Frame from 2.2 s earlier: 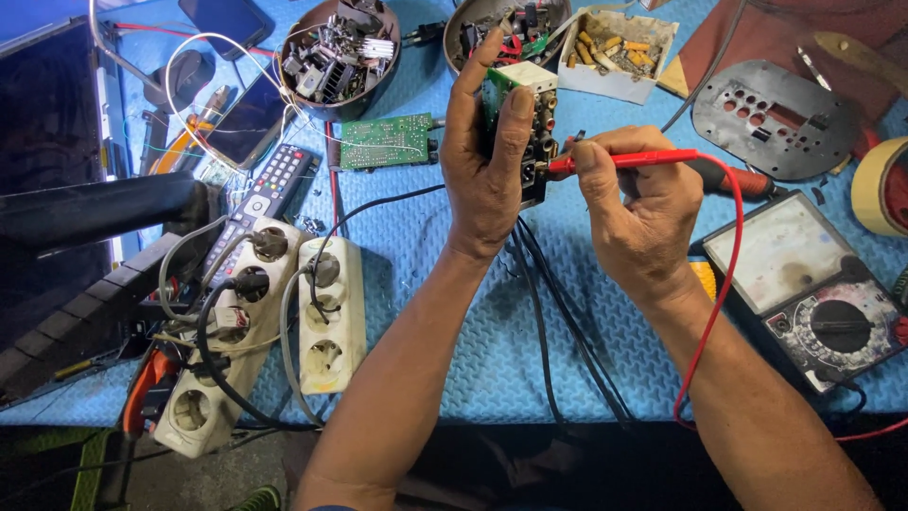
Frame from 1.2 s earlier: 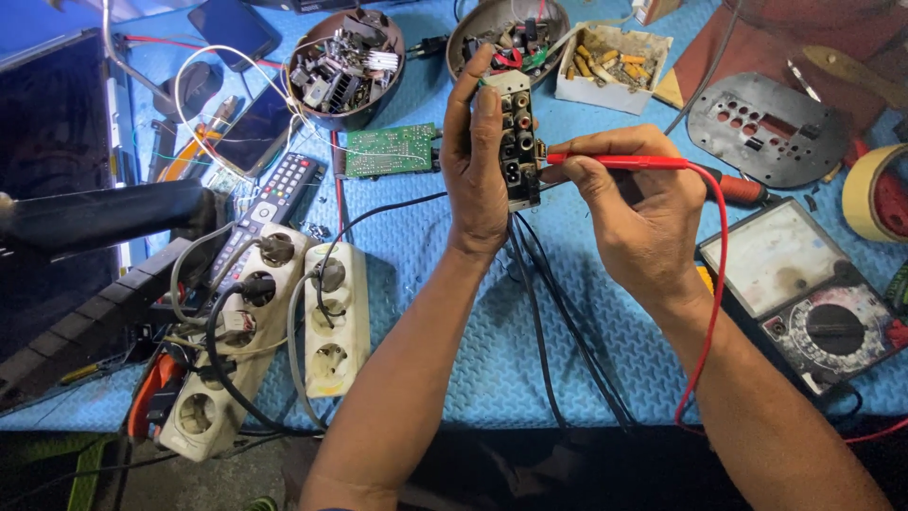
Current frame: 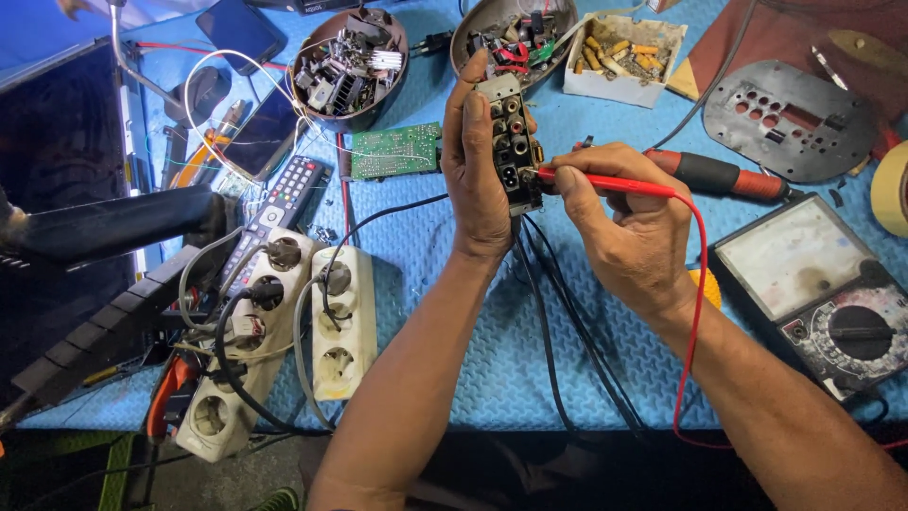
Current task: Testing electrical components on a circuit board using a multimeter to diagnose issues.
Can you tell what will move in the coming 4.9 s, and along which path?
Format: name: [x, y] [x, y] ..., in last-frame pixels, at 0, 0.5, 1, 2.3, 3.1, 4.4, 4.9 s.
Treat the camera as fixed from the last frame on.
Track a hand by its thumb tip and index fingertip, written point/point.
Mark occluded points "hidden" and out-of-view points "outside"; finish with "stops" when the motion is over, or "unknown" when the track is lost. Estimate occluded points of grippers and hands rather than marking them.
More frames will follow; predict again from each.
green circuit board with socket panel: [512, 145] [514, 144] [511, 142] [537, 143] [537, 144] [546, 146] [548, 147]
red multimeter test probe: [610, 183] [613, 186] [614, 186] [603, 222] [600, 223] [639, 190] [638, 194]
left hand: [475, 108]/[484, 61] [472, 104]/[492, 58] [470, 102]/[493, 57] [517, 106]/[504, 57] [520, 108]/[503, 58] [551, 120]/[531, 68] [541, 120]/[531, 69]
right hand: [565, 170]/[558, 170] [568, 172]/[561, 172] [564, 173]/[560, 174] [552, 176]/[561, 169] [554, 175]/[555, 169] [587, 139]/[588, 141] [584, 140]/[587, 148]

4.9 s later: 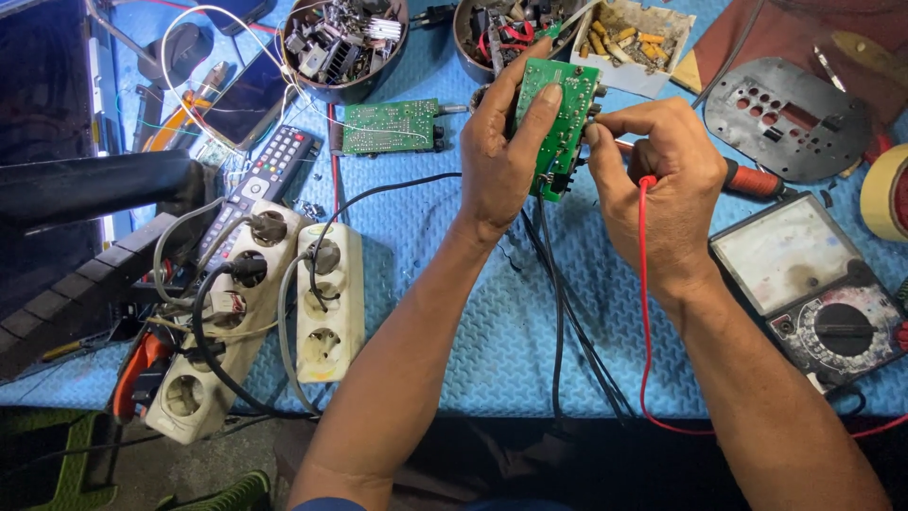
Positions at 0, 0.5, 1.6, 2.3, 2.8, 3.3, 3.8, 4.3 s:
red multimeter test probe: [647, 180] [670, 173] [696, 168] [691, 160] [689, 159] [691, 144] [685, 128] [680, 129]
right hand: [596, 121]/[599, 130] [609, 119]/[614, 122] [655, 118]/[641, 111] [684, 97]/[629, 105] [657, 97]/[646, 102] [647, 103]/[649, 93] [640, 101]/[656, 86] [637, 102]/[648, 90]

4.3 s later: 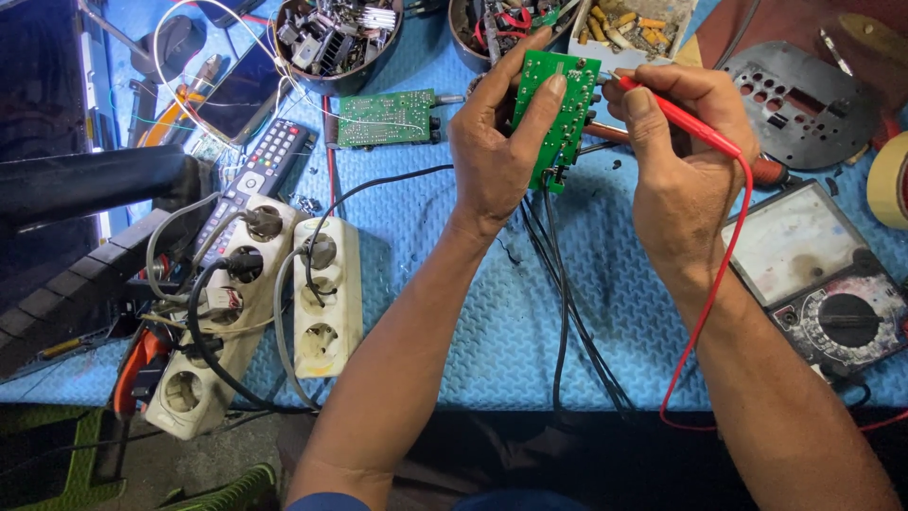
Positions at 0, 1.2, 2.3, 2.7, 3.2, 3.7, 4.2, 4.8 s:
green circuit board with socket panel: [558, 119] [546, 120] [539, 120] [537, 120] [528, 117] [527, 116] [533, 117] [547, 131]
red multimeter test probe: [680, 116] [636, 145] [643, 153] [637, 157] [617, 169] [616, 158] [650, 138] [639, 147]
left hand: [555, 85]/[545, 35] [533, 83]/[522, 28] [512, 69]/[524, 36] [512, 70]/[524, 39] [501, 74]/[506, 46] [502, 71]/[515, 56] [513, 60]/[520, 99] [550, 74]/[549, 36]
right hand: [635, 89]/[646, 76] [589, 113]/[590, 108] [597, 127]/[600, 142] [585, 134]/[592, 149] [552, 146]/[571, 152] [552, 147]/[562, 144] [607, 116]/[610, 127] [590, 125]/[593, 150]

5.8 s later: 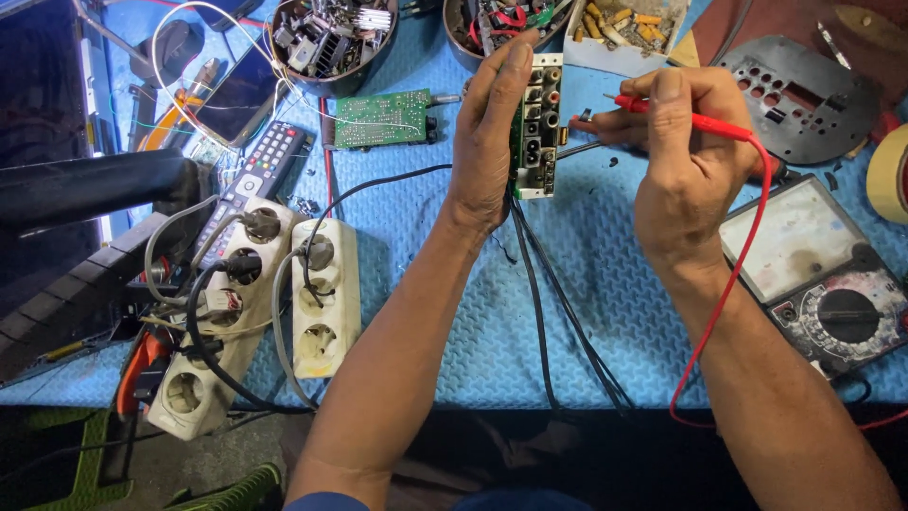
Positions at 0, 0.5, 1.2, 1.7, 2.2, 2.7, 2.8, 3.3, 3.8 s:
green circuit board with socket panel: [538, 125] [534, 122] [535, 120] [531, 119] [532, 125] [533, 124] [536, 127] [525, 125] [519, 126]
red multimeter test probe: [692, 121] [654, 123] [634, 136] [650, 82] [711, 57] [732, 47] [800, 16] [735, 11] [637, 57]
left hand: [519, 75]/[529, 32] [516, 69]/[526, 29] [506, 73]/[518, 29] [490, 67]/[511, 31] [501, 63]/[527, 26] [507, 67]/[530, 35] [507, 72]/[530, 36] [491, 64]/[524, 29] [482, 66]/[511, 30]
right hand: [675, 80]/[645, 88] [620, 96]/[611, 84] [598, 104]/[592, 98] [593, 68]/[596, 52] [652, 57]/[629, 66] [675, 34]/[648, 46] [720, 11]/[695, 25] [632, 19]/outside [586, 74]/[579, 94]

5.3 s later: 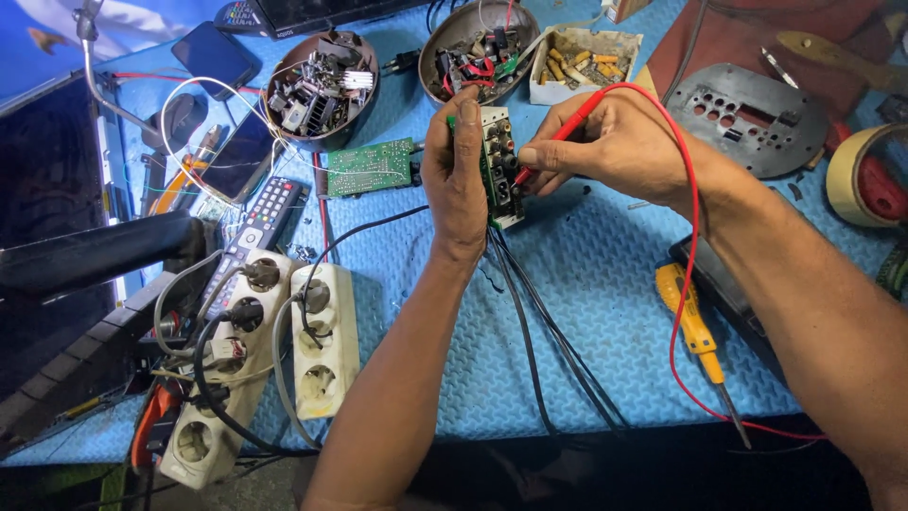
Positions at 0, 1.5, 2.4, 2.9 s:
green circuit board with socket panel: [497, 166] [492, 166] [490, 165] [477, 161]
left hand: [467, 116]/[473, 93] [458, 117]/[466, 88] [449, 117]/[465, 88] [424, 106]/[469, 87]
right hand: [517, 157]/[527, 169] [521, 146]/[528, 162] [520, 150]/[529, 160] [521, 139]/[524, 150]

